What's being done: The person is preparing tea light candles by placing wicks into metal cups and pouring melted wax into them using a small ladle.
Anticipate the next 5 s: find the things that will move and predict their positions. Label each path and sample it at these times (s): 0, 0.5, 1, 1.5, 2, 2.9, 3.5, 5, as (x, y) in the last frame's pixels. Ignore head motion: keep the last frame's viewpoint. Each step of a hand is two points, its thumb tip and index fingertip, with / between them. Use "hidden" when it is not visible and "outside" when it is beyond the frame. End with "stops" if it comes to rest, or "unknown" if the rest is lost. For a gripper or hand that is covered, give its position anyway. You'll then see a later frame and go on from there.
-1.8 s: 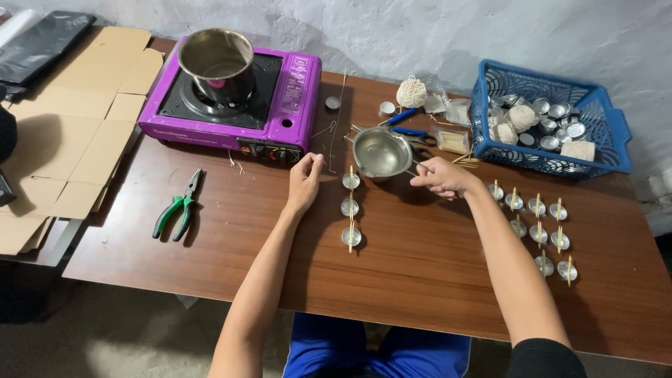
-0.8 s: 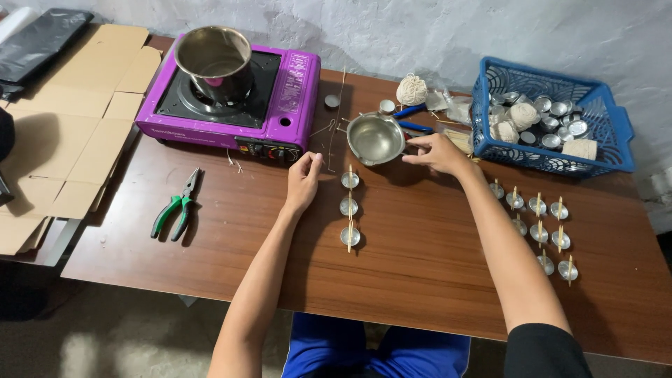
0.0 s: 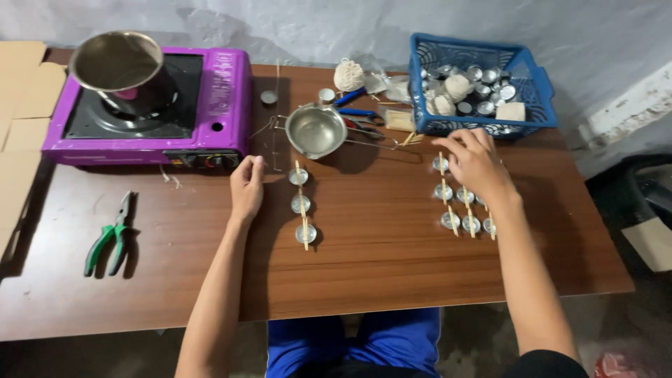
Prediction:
metal tea light cup with wick and wooden sticks: (441, 165) (441, 165) (441, 166) (403, 183) (333, 182) (326, 176) stops
right hand: (450, 157)/(438, 144) (459, 182)/(443, 165) (442, 177)/(431, 164) (408, 194)/(396, 181) (340, 193)/(327, 182) (335, 187)/(319, 177) (332, 186)/(316, 175) (343, 149)/(351, 153)

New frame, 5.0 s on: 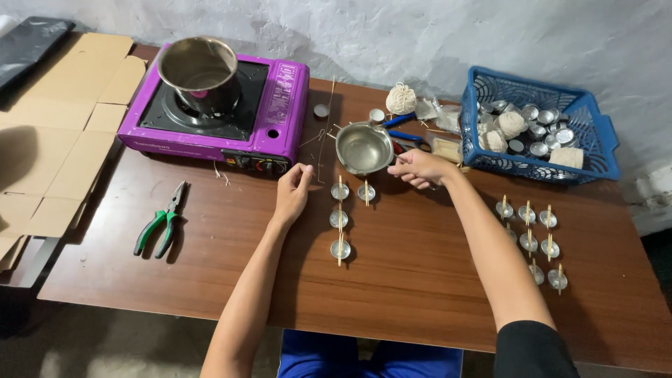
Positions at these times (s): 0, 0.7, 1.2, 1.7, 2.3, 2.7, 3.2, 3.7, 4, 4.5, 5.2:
small steel pouring ladle with wire handle: (364, 148) (391, 148) (410, 175) (410, 174) (410, 170) (410, 168) (410, 168) (402, 160) (380, 144) (362, 145) (362, 146)
left hand: (311, 166)/(314, 177) (312, 165)/(316, 176) (320, 170)/(322, 174) (329, 162)/(330, 165) (328, 166)/(329, 169) (328, 165)/(329, 169) (327, 166)/(329, 169) (328, 166)/(328, 169) (321, 161)/(323, 165) stops
right hand: (389, 170)/(396, 175) (411, 177)/(421, 184) (424, 206)/(431, 213) (423, 205)/(427, 211) (421, 204)/(424, 210) (420, 202)/(423, 208) (420, 203)/(423, 208) (416, 191)/(428, 203) (403, 176)/(420, 179) (395, 173)/(409, 170) (399, 171)/(405, 141)

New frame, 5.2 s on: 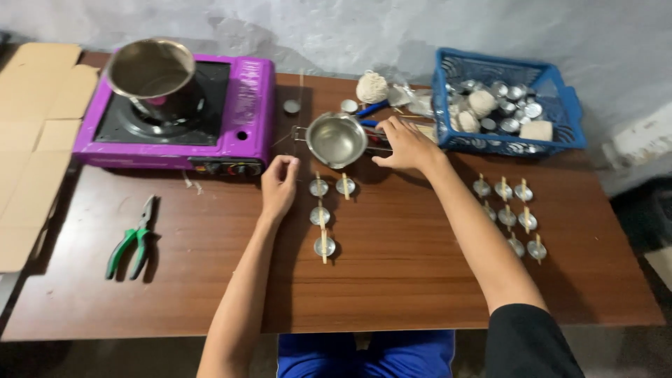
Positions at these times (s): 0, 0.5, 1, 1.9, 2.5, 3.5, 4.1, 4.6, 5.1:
metal tea light cup with wick and wooden sticks: (468, 209) (468, 209) (465, 210) (353, 222) (347, 220) stops
right hand: (376, 162)/(379, 131) (502, 212)/(490, 195) (469, 223)/(456, 208) (362, 234)/(352, 223) (359, 241)/(342, 214) (351, 240)/(347, 205) (353, 242)/(348, 204) (368, 200)/(366, 175) (370, 164)/(384, 161)

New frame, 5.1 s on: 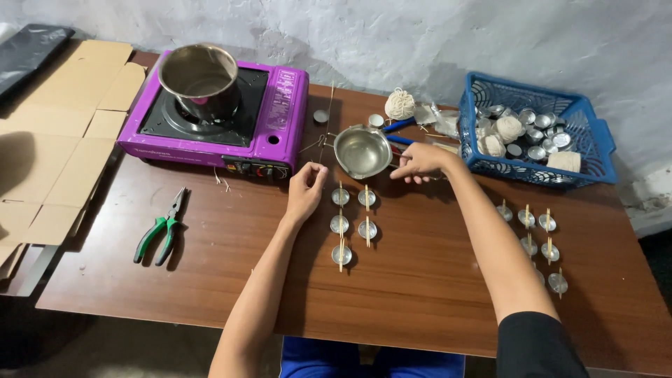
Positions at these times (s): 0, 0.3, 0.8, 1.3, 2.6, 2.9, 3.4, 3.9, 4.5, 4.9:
small steel pouring ladle with wire handle: (363, 151) (360, 150) (383, 148) (416, 193) (408, 199) (409, 199) (409, 199) (409, 198) (407, 192) (406, 173)
right hand: (392, 179)/(406, 177) (385, 171)/(397, 176) (405, 176)/(420, 182) (437, 227)/(449, 236) (426, 236)/(436, 245) (427, 237)/(436, 245) (427, 237)/(436, 246) (427, 237)/(436, 245) (425, 229)/(439, 234) (429, 198)/(436, 191)

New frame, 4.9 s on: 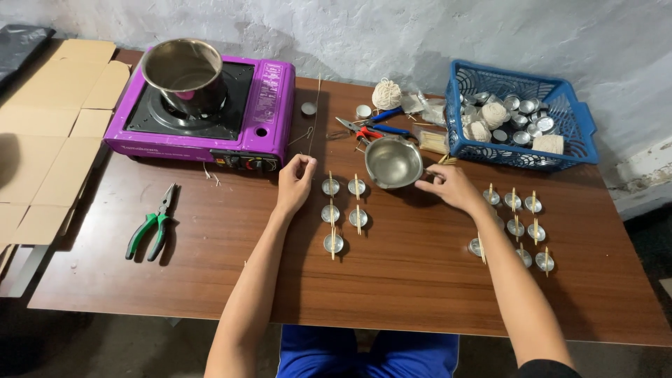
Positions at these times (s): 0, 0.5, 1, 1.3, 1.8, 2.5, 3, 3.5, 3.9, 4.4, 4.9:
metal tea light cup with wick and wooden sticks: (477, 247) (477, 247) (477, 247) (478, 248) (474, 247) (364, 252) (359, 249) stops
right hand: (418, 187)/(424, 179) (421, 183)/(432, 159) (505, 260)/(488, 237) (490, 263)/(476, 241) (479, 260)/(467, 242) (371, 264)/(361, 250) (366, 263)/(355, 246) (368, 262)/(353, 244) (367, 260)/(352, 240) (368, 260)/(354, 242) (376, 260)/(353, 236)

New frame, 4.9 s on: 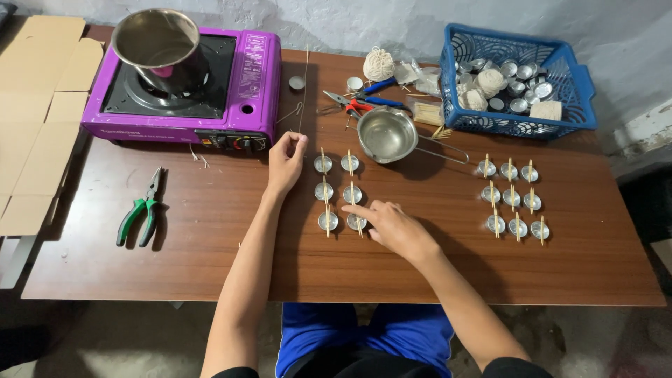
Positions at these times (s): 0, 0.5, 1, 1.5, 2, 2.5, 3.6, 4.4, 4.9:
small steel pouring ladle with wire handle: (387, 134) (388, 134) (394, 139) (400, 175) (395, 185) (389, 186) (389, 186) (401, 153) (377, 131)
right hand: (374, 234)/(350, 211) (423, 159)/(430, 137) (411, 165)/(419, 168) (419, 205)/(427, 209) (413, 218)/(420, 222) (406, 220)/(413, 225) (405, 220)/(414, 225) (415, 187)/(428, 188) (400, 158)/(413, 154)

